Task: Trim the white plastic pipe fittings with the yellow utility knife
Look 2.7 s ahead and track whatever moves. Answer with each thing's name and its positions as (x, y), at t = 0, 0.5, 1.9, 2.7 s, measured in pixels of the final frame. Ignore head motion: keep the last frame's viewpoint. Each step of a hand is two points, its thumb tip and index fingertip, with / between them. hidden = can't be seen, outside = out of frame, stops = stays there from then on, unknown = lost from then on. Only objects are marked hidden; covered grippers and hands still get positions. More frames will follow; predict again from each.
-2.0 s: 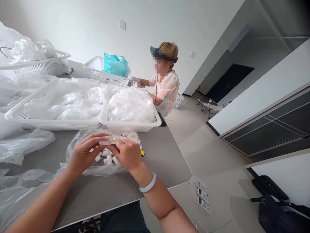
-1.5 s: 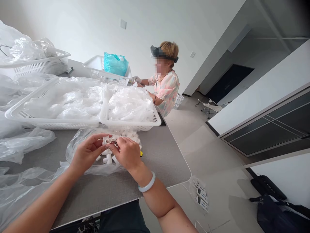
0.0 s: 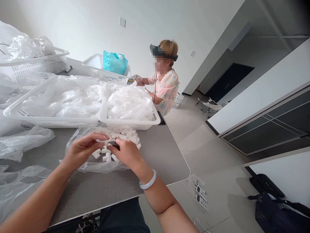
yellow utility knife: (122, 151) (125, 165) (123, 173) (124, 148)
left hand: (104, 143)/(105, 141) (103, 142)/(104, 141) (102, 139)/(102, 134) (104, 141)/(113, 139)
right hand: (106, 148)/(117, 152) (97, 152)/(110, 155) (106, 138)/(108, 151) (103, 146)/(115, 149)

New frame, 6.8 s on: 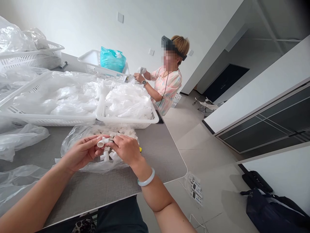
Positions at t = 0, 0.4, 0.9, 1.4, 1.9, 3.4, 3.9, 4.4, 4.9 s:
left hand: (102, 138)/(107, 137) (102, 138)/(107, 137) (105, 139)/(107, 139) (96, 137)/(105, 144) (97, 137)/(100, 147) (104, 139)/(109, 133) (105, 140)/(108, 135) (103, 140)/(107, 134) (103, 140)/(107, 137)
right hand: (104, 145)/(114, 146) (103, 145)/(114, 146) (104, 145)/(114, 146) (102, 146)/(115, 146) (99, 149)/(113, 147) (103, 144)/(115, 145) stops

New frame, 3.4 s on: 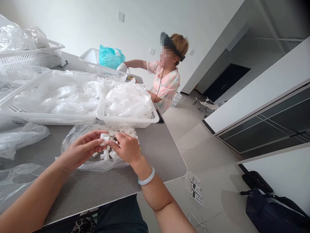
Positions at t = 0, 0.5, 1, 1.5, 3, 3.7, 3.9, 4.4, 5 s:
yellow utility knife: (126, 145) (127, 144) (127, 144) (127, 144) (127, 143) (145, 151) stops
white plastic pipe fitting: (105, 140) (106, 139) (105, 140) (106, 139) (106, 137) (103, 135) (105, 139) (101, 137) (100, 135)
left hand: (104, 139)/(109, 132) (105, 139)/(108, 134) (103, 139)/(107, 133) (103, 139)/(107, 136) (101, 140)/(104, 132) (101, 137)/(104, 132) (103, 137)/(107, 135) (102, 136)/(107, 135) (103, 137)/(103, 134)
right hand: (103, 143)/(115, 144) (102, 144)/(115, 145) (103, 144)/(115, 145) (102, 144)/(115, 146) (104, 142)/(114, 146) (121, 131)/(120, 128) (104, 139)/(104, 136) (116, 137)/(106, 137) (116, 136)/(109, 137)

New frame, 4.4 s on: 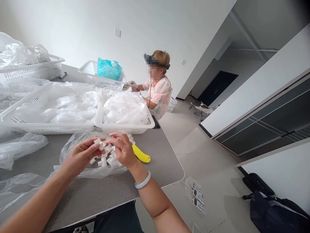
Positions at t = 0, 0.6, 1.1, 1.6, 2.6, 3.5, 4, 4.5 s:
white plastic pipe fitting: (100, 144) (98, 142) (99, 144) (98, 137) (94, 119) hidden hidden hidden
small translucent plastic bag: hidden hidden hidden hidden (71, 114) (91, 129) (98, 149) (109, 157)
left hand: (100, 143)/(105, 142) (102, 144)/(102, 141) (101, 146)/(102, 143) (93, 145)/(94, 144) (73, 109)/(66, 109) (78, 115)/(76, 122) (90, 141)/(96, 138) unknown
right hand: (114, 143)/(104, 144) (114, 142)/(107, 144) (103, 153)/(96, 155) (106, 144)/(97, 145) (87, 120)/(89, 119) (100, 122)/(105, 132) (108, 137)/(113, 142) (122, 146)/(128, 150)

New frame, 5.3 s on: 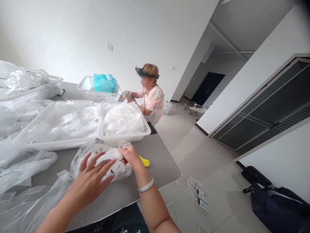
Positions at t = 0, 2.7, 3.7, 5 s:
small translucent plastic bag: (109, 159) (128, 114) hidden hidden
left hand: (107, 175)/(115, 166) (124, 115)/(129, 110) (116, 172)/(129, 169) (107, 155)/(112, 152)
right hand: (114, 149)/(120, 154) (134, 120)/(133, 110) (119, 156)/(111, 160) (114, 158)/(110, 164)

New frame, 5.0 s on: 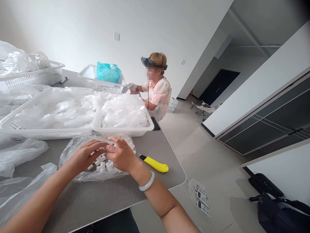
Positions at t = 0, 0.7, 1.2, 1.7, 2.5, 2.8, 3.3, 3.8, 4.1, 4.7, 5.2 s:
white plastic pipe fitting: hidden (104, 146) (105, 151) (96, 142) (103, 147) (95, 143) (105, 147) (105, 148) (105, 149) (106, 151) (107, 152)
left hand: (102, 149)/(108, 145) (101, 149)/(107, 144) (102, 152)/(108, 148) (97, 143)/(99, 138) (107, 150)/(102, 145) (96, 141)/(93, 141) (103, 144)/(107, 144) unknown
right hand: (110, 153)/(105, 159) (117, 149)/(110, 152) (109, 158)/(103, 163) (117, 149)/(108, 151) (104, 159)/(104, 166) (115, 151)/(108, 153) (107, 160)/(102, 162) (115, 148)/(109, 149) (112, 152)/(106, 149) (112, 153)/(105, 151) (107, 155)/(107, 150)

